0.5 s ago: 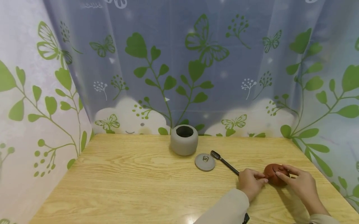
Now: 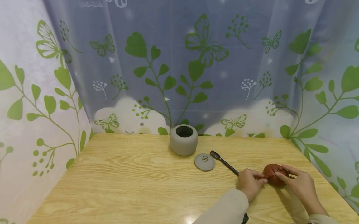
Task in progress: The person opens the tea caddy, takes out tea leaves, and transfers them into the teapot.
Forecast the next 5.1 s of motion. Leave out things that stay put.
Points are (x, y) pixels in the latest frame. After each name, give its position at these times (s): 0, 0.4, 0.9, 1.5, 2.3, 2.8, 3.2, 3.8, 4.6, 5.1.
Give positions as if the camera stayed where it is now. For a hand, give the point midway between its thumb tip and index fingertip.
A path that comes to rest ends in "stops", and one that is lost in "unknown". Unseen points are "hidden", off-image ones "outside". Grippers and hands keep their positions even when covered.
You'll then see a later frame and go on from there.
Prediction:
gray tea caddy lid with metal ring: (205, 162) (205, 162) (205, 162) (205, 162) (205, 162) (205, 162) (203, 162) (202, 162) (202, 162) (203, 149)
left hand: (262, 175) (262, 175) (255, 162) (225, 134) (192, 123) (180, 128) (179, 132) unknown
right hand: (274, 166) (273, 165) (273, 162) (255, 152) (222, 151) (207, 155) (202, 157) (201, 158) (202, 158) (203, 146)

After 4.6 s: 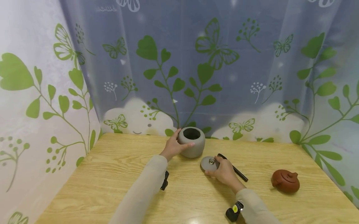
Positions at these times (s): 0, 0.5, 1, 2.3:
gray tea caddy lid with metal ring: (210, 164) (212, 151) (205, 136) hidden
right hand: (209, 161) (211, 148) (205, 134) unknown

